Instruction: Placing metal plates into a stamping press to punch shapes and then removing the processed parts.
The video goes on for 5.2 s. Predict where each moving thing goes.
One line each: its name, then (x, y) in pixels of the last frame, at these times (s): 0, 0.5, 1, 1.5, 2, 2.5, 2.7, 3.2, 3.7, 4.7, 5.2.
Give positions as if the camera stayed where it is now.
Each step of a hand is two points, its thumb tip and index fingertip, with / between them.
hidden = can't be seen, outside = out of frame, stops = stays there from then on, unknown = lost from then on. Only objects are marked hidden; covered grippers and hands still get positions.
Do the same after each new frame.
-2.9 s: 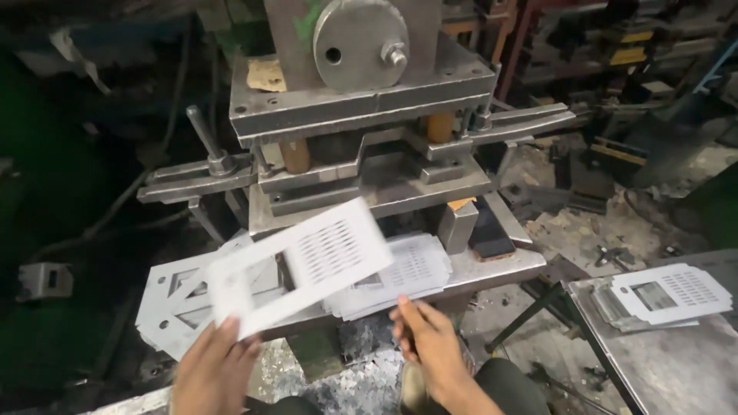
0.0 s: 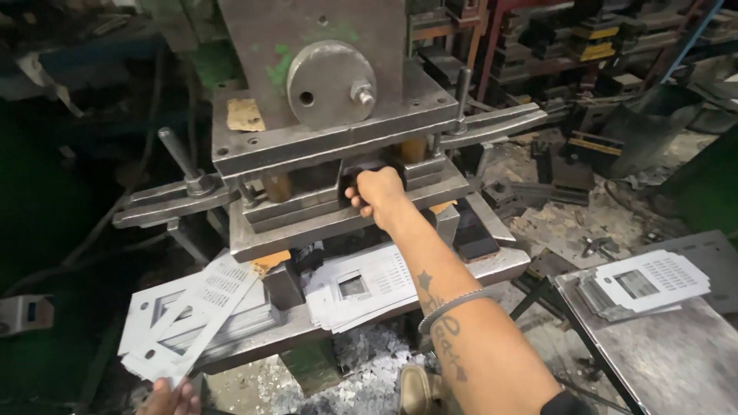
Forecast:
white slotted metal plate: hidden (353, 225) (360, 279) (350, 274) (350, 274) (350, 274) (350, 274) (350, 274) (350, 274) hidden hidden
white slotted metal plate: (194, 318) (205, 299) (220, 274) (338, 221) hidden hidden hidden hidden (346, 198) (361, 285) (356, 284)
white slotted metal plate: hidden hidden (184, 294) (184, 294) (184, 294) (184, 294) (184, 294) (184, 294) (190, 304) (190, 307) (172, 317)
right hand: (361, 182)/(352, 184) (385, 245)/(382, 253) (369, 297)/(363, 310) (355, 282)/(353, 263) (353, 175)/(350, 186) (354, 180)/(346, 178) (352, 179)/(342, 181) (354, 182)/(347, 181) (362, 204)/(360, 208) (381, 309)/(374, 320) (372, 349)/(364, 358)

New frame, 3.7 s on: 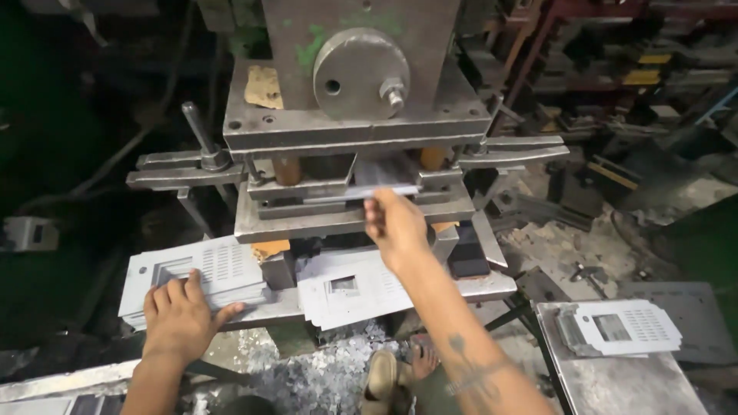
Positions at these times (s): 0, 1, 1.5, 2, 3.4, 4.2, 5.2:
white slotted metal plate: (364, 190) (362, 278) stops
white slotted metal plate: (193, 272) (193, 274) (172, 272) (212, 280) hidden hidden hidden
left hand: (240, 305)/(188, 269) (244, 302)/(195, 265) (125, 294)/(120, 312) (145, 339)/(159, 332) (256, 311)/(206, 267) stops
right hand: (379, 197)/(376, 201) (377, 301)/(368, 311) (360, 338)/(352, 345) (350, 326)/(339, 330) (378, 178)/(377, 175) (369, 185)/(368, 188) (375, 186)/(368, 185)

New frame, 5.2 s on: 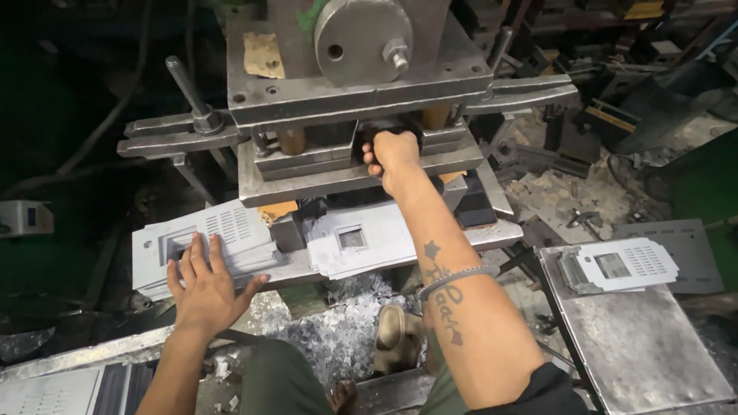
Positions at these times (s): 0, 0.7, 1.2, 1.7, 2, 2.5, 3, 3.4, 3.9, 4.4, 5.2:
white slotted metal plate: hidden (376, 226) (364, 241) (364, 241) (364, 241) (364, 241) (364, 241) (364, 241) hidden hidden hidden
white slotted metal plate: (202, 242) (203, 236) (162, 257) (347, 202) (358, 149) hidden hidden hidden (365, 206) (367, 242) (367, 242)
white slotted metal plate: hidden hidden hidden (193, 242) (193, 242) (193, 242) (199, 241) (199, 239) (192, 244) (195, 244) (157, 272)
left hand: (266, 277)/(209, 236) (183, 245)/(152, 237) (110, 308)/(113, 309) (260, 238)/(275, 234) (289, 189)/(308, 188) (179, 255)/(185, 251) (147, 269)/(137, 272) (139, 268)/(139, 272) (85, 298)/(94, 298) (127, 274)/(134, 287) (47, 328)/(77, 327)
right hand: (378, 143)/(371, 142) (404, 249)/(403, 256) (397, 290)/(387, 301) (362, 250)/(350, 249) (375, 150)/(367, 156) (382, 147)/(375, 143) (379, 145)/(371, 144) (378, 142)/(369, 140) (393, 224)/(393, 236) (409, 302)/(402, 317) (382, 313)/(372, 323)

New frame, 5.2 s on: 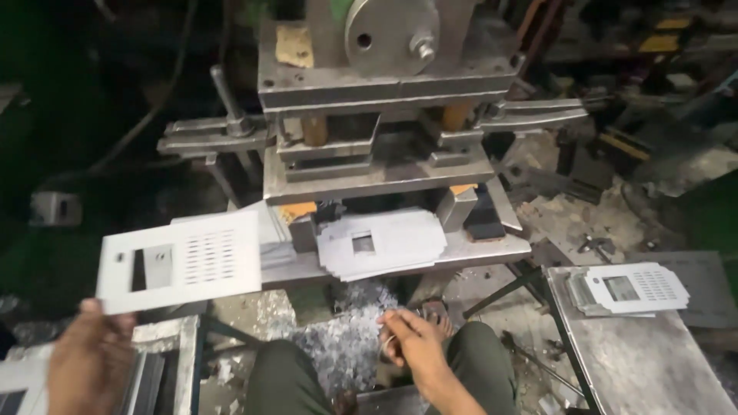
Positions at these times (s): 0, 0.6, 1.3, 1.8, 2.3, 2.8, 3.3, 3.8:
white slotted metal plate: (181, 261) (390, 162) (376, 149) (371, 145) hidden hidden hidden hidden
left hand: (80, 304)/(105, 306) (303, 196)/(331, 194) (253, 289)/(266, 286) (258, 294)/(271, 291) (267, 305)/(279, 301) (247, 322)/(260, 318) (146, 281)/(159, 291) (154, 294)/(166, 298)
right hand: (391, 315)/(382, 324) (401, 162)/(392, 167) (391, 164)/(389, 169) (395, 149)/(392, 150) (398, 150)/(395, 148) (398, 158)/(392, 151) (391, 155)/(384, 152) (388, 148)/(383, 151)

